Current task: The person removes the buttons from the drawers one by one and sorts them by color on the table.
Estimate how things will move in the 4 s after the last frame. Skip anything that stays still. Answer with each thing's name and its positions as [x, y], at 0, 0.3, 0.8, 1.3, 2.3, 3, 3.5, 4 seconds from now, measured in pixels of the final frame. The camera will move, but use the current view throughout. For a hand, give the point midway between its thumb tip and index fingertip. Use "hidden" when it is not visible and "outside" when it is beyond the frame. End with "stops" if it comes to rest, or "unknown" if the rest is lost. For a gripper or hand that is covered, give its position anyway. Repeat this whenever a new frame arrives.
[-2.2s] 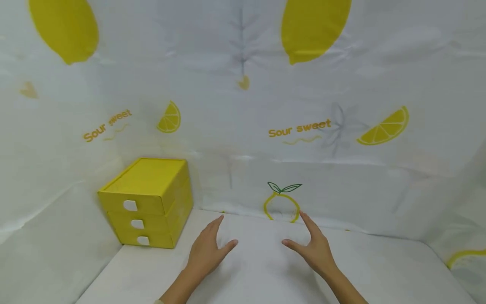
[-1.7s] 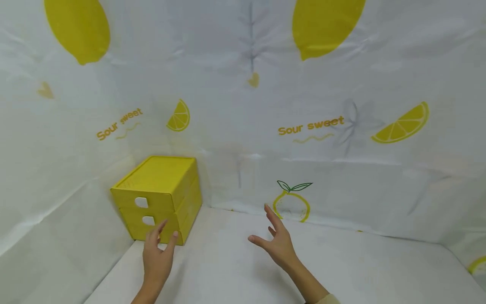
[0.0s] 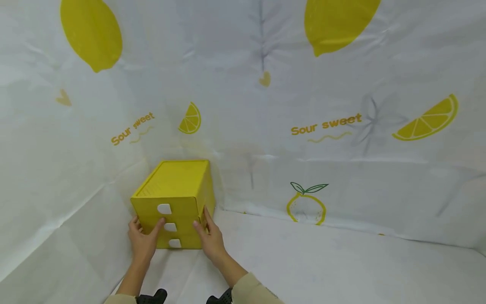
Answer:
yellow three-drawer cabinet: [175, 203] [177, 204] [184, 207] [196, 212] [254, 217] [302, 222] [323, 218] [320, 216]
yellow drawer with white handle: [165, 207] [168, 209] [178, 213] [192, 218] [253, 223] [303, 226] [325, 222] [320, 219]
left hand: [154, 218] [158, 219] [166, 225] [178, 229] [235, 232] [278, 235] [297, 231] [293, 227]
right hand: [205, 214] [210, 218] [214, 229] [230, 233] [294, 239] [348, 247] [368, 245] [364, 243]

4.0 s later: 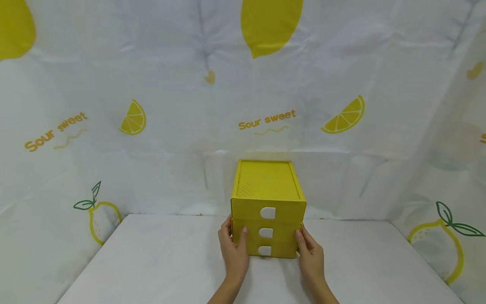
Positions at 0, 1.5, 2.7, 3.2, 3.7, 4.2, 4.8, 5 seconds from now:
yellow drawer with white handle: [268, 210] [268, 210] [270, 223] [270, 233] [269, 238] stops
blue dome button with white base: hidden hidden [285, 217] [287, 228] [287, 237] stops
green dome button with white base: hidden hidden [249, 215] [248, 224] [248, 233] stops
left hand: [244, 221] [276, 213] [276, 234] [275, 248] [274, 259] [272, 250] [294, 226] [300, 231]
right hand: [306, 227] [308, 189] stops

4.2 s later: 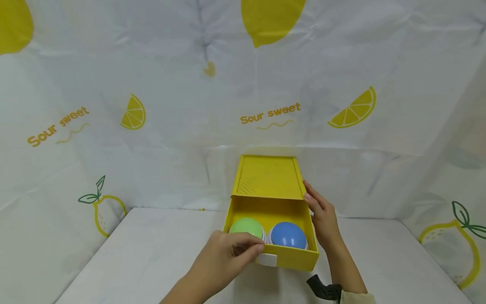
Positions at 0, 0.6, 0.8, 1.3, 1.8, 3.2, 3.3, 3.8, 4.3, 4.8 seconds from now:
blue dome button with white base: [288, 237] [288, 237] [288, 237] [289, 237] [290, 235] [269, 210] [263, 205] [235, 203] [215, 202] [196, 206]
left hand: [270, 251] [295, 226] [301, 231] [301, 232] [300, 232] [278, 202] [270, 197] [239, 194] [215, 194] [196, 200]

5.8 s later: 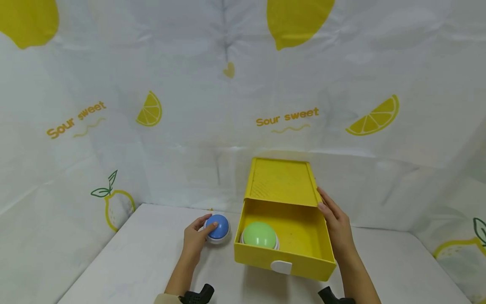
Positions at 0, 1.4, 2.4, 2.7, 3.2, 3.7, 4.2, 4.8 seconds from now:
blue dome button with white base: [217, 228] [221, 232] [229, 233] stops
green dome button with white base: [260, 237] [260, 237] [260, 237] [260, 237] [260, 237] [266, 236] [275, 239] [277, 238]
left hand: [219, 220] [221, 225] [234, 198] [252, 198] [279, 210] [287, 229] [295, 229] [294, 237]

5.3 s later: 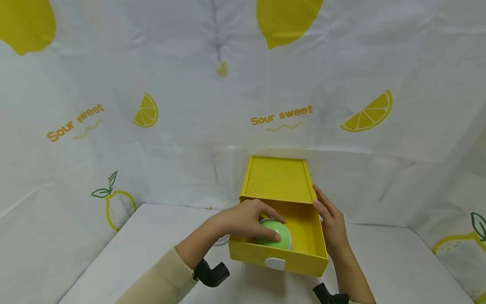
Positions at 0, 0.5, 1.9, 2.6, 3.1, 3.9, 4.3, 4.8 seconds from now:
green dome button with white base: [273, 235] [271, 233] [228, 202] [199, 205] [195, 213] [191, 224] stops
left hand: [289, 234] [288, 233] [230, 194] [199, 197] [196, 204] [190, 215] stops

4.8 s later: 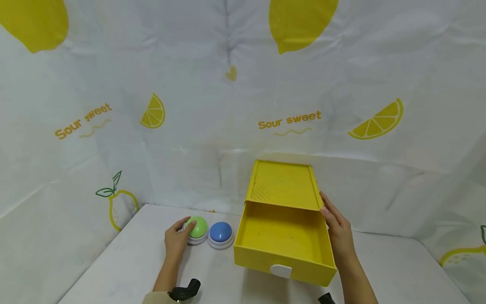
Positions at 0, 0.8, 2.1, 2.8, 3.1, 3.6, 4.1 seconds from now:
blue dome button with white base: [221, 235] [221, 235] [223, 228] [225, 216] stops
green dome button with white base: [196, 229] [194, 243] [221, 253] [223, 238] stops
left hand: [195, 221] [196, 235] [227, 253] [230, 238] [230, 233] [229, 232] [233, 225]

